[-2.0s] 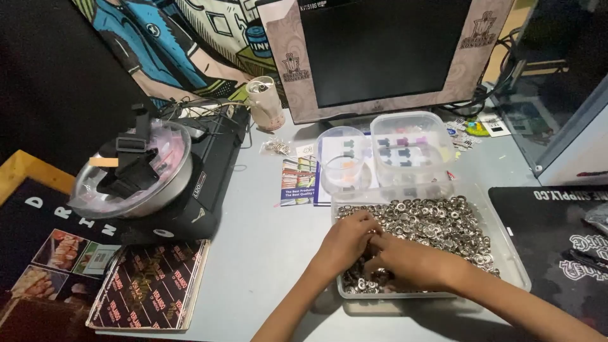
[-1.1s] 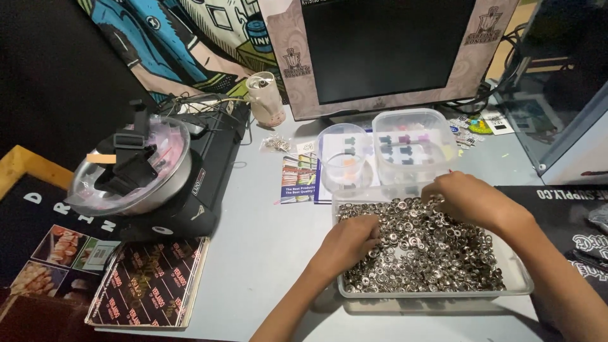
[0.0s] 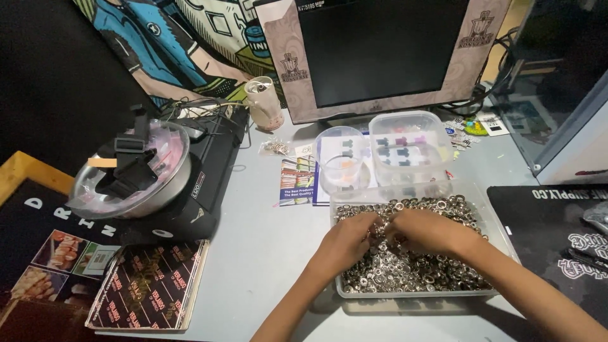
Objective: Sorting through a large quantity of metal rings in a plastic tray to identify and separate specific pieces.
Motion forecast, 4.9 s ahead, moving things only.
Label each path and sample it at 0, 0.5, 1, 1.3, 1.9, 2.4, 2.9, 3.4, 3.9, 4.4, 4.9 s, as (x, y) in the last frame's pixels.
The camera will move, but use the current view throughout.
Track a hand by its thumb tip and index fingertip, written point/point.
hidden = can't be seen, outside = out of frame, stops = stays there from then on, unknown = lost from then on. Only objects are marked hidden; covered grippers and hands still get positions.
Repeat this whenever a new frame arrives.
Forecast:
small metal ring: hidden hidden (382, 194) (409, 159) (413, 160) hidden hidden hidden hidden hidden hidden
small metal ring: hidden hidden hidden hidden hidden hidden hidden hidden (383, 227) (406, 163) hidden
left hand: (362, 243)/(377, 226) (367, 247)/(378, 233) (370, 243)/(375, 233) (373, 248)/(376, 239) (375, 249)/(378, 238) (370, 242)/(376, 236) (372, 244)/(376, 238) (375, 246)/(378, 237) (382, 227)/(380, 220) (370, 217)/(374, 207) (377, 239)/(379, 225)
right hand: (406, 252)/(398, 244) (405, 251)/(402, 249) (386, 195)/(383, 191) (415, 160)/(415, 155) (420, 163)/(419, 161) (388, 205)/(387, 206) (407, 217)/(398, 218) (402, 236)/(400, 234) (384, 231)/(381, 225) (408, 169)/(408, 157) (419, 200)/(421, 199)

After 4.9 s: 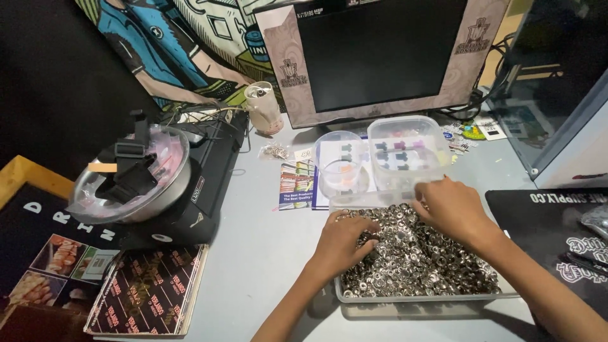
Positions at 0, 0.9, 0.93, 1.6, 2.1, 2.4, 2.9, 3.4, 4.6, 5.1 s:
small metal ring: hidden hidden hidden hidden hidden hidden hidden (387, 212) (390, 232) (414, 160)
left hand: (375, 243)/(378, 229) (383, 262)/(386, 220) (383, 262)/(386, 220) (371, 243)/(382, 236) (375, 244)/(382, 236) (374, 243)/(383, 234) (371, 244)/(382, 232) (373, 241)/(383, 232) (370, 242)/(383, 230) (371, 238)/(383, 227)
right hand: (417, 205)/(419, 204) (391, 233)/(375, 212) (391, 229)/(375, 211) (404, 251)/(395, 242) (395, 224)/(394, 218) (399, 253)/(399, 245) (399, 230)/(398, 226) (388, 214)/(386, 217) (391, 241)/(391, 240) (416, 164)/(418, 158)

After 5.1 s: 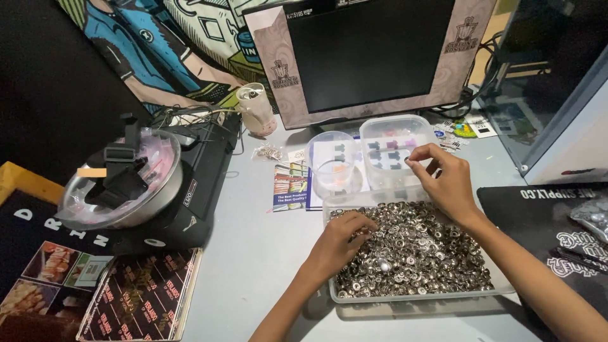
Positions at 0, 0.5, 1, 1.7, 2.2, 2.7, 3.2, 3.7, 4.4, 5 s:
small metal ring: (407, 160) (401, 170) hidden hidden hidden hidden hidden hidden hidden hidden
left hand: (365, 239)/(377, 227) (372, 242)/(378, 232) (345, 225)/(362, 206) (354, 240)/(372, 223) (337, 225)/(358, 202) (347, 229)/(367, 215) (351, 229)/(369, 216) (351, 230)/(368, 215) (354, 232)/(370, 217) (352, 235)/(372, 219)
right hand: (408, 164)/(410, 158) (403, 176)/(403, 170) (401, 179)/(399, 171) (407, 245)/(397, 244) (387, 253)/(358, 245) (402, 263)/(390, 272) (418, 239)/(395, 229) (386, 248)/(363, 254) (384, 253)/(376, 258) (394, 260)/(386, 266)

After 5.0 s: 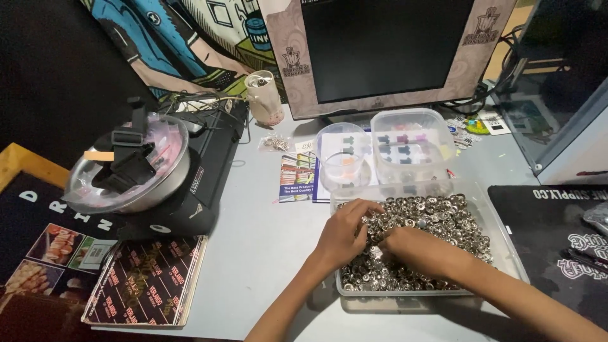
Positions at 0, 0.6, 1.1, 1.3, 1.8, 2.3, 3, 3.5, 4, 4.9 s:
small metal ring: hidden (378, 223) (392, 196) (413, 163) hidden hidden hidden hidden hidden hidden
small metal ring: hidden hidden hidden hidden hidden hidden hidden hidden (387, 233) (387, 209)
left hand: (360, 228)/(381, 213) (377, 224)/(381, 211) (382, 233)/(386, 222) (380, 228)/(382, 220) (377, 223)/(379, 213) (377, 228)/(384, 217) (374, 242)/(380, 226) (377, 244)/(385, 234) (380, 239)/(384, 230) (384, 225)/(382, 222)
right hand: (401, 255)/(392, 261) (386, 229)/(384, 221) (397, 203)/(392, 195) (418, 168)/(413, 162) (415, 177)/(410, 168) (431, 215)/(421, 211) (398, 216)/(394, 214) (420, 253)/(417, 246) (394, 235)/(385, 234) (391, 214)/(387, 210)

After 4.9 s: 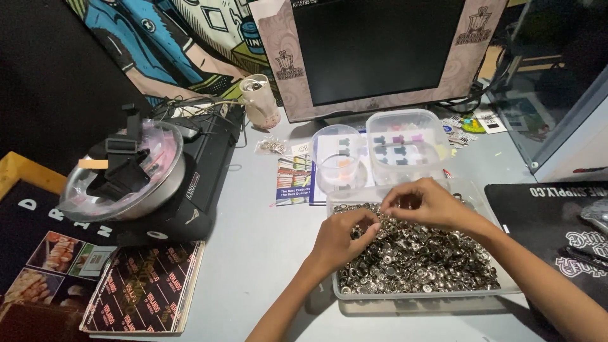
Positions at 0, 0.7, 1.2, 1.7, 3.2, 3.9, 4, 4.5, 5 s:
small metal ring: (383, 211) (418, 155) hidden hidden hidden hidden hidden hidden hidden
left hand: (380, 227)/(378, 224) (379, 258)/(383, 250) (378, 248)/(380, 247) (374, 246)/(376, 243) (346, 234)/(368, 207) (351, 233)/(371, 208) (352, 231)/(371, 209) (369, 226)/(375, 215) (375, 232)/(375, 222)
right hand: (387, 216)/(383, 212) (423, 172)/(415, 154) (402, 189)/(391, 186) (399, 263)/(396, 255) (417, 231)/(410, 237) (392, 257)/(373, 257) (391, 259)/(371, 258) (391, 238)/(377, 233) (380, 225)/(374, 220)

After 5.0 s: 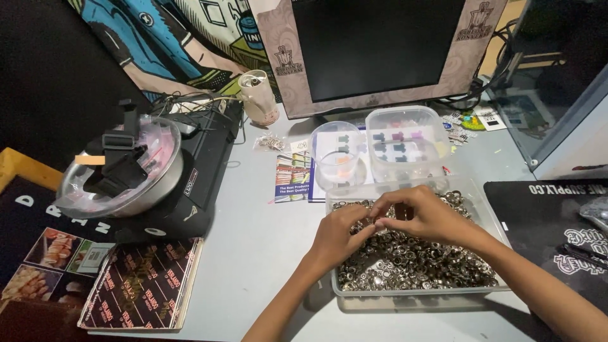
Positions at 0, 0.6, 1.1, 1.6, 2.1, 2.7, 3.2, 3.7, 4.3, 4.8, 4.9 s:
small metal ring: (374, 221) (398, 178) (418, 158) hidden hidden hidden hidden hidden hidden hidden hidden
right hand: (380, 223)/(373, 217) (403, 184)/(397, 176) (422, 158)/(423, 158) (434, 199)/(431, 200) (428, 226)/(421, 215) (421, 214)/(410, 203) (399, 245)/(388, 233) (399, 236)/(394, 229) (388, 232)/(380, 228) (384, 223)/(380, 219) (388, 227)/(382, 219)

